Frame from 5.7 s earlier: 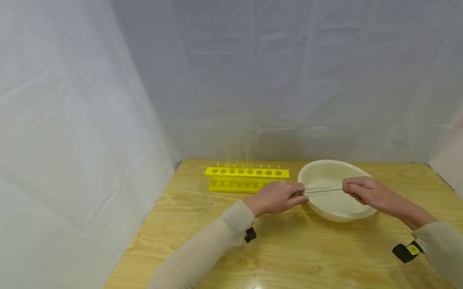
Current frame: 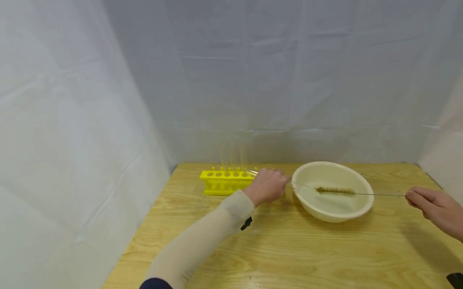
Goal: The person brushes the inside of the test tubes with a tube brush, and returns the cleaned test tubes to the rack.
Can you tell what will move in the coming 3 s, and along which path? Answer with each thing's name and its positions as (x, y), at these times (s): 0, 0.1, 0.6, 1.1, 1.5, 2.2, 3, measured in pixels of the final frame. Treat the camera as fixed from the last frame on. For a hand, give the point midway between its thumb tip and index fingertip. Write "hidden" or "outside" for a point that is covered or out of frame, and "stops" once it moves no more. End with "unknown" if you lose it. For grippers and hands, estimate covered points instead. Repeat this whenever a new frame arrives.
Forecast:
clear glass test tube: hidden (277, 178) (278, 174) (281, 172) (283, 169) (284, 167) (280, 169)

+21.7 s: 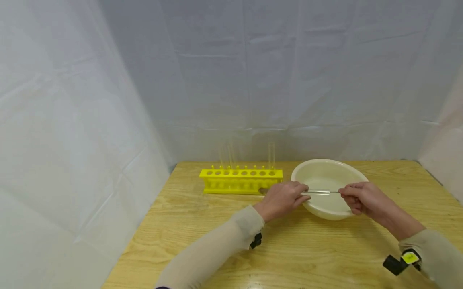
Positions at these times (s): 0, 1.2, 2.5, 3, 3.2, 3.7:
wire test tube brush: (304, 191) (298, 194) (320, 192) (331, 191) (335, 190) hidden
clear glass test tube: (295, 192) (292, 193) (285, 193) (284, 192) (285, 192) hidden
left hand: (300, 193) (295, 196) (289, 198) (280, 197) (281, 197) unknown
right hand: (333, 193) (323, 195) (346, 192) (356, 188) (363, 187) unknown

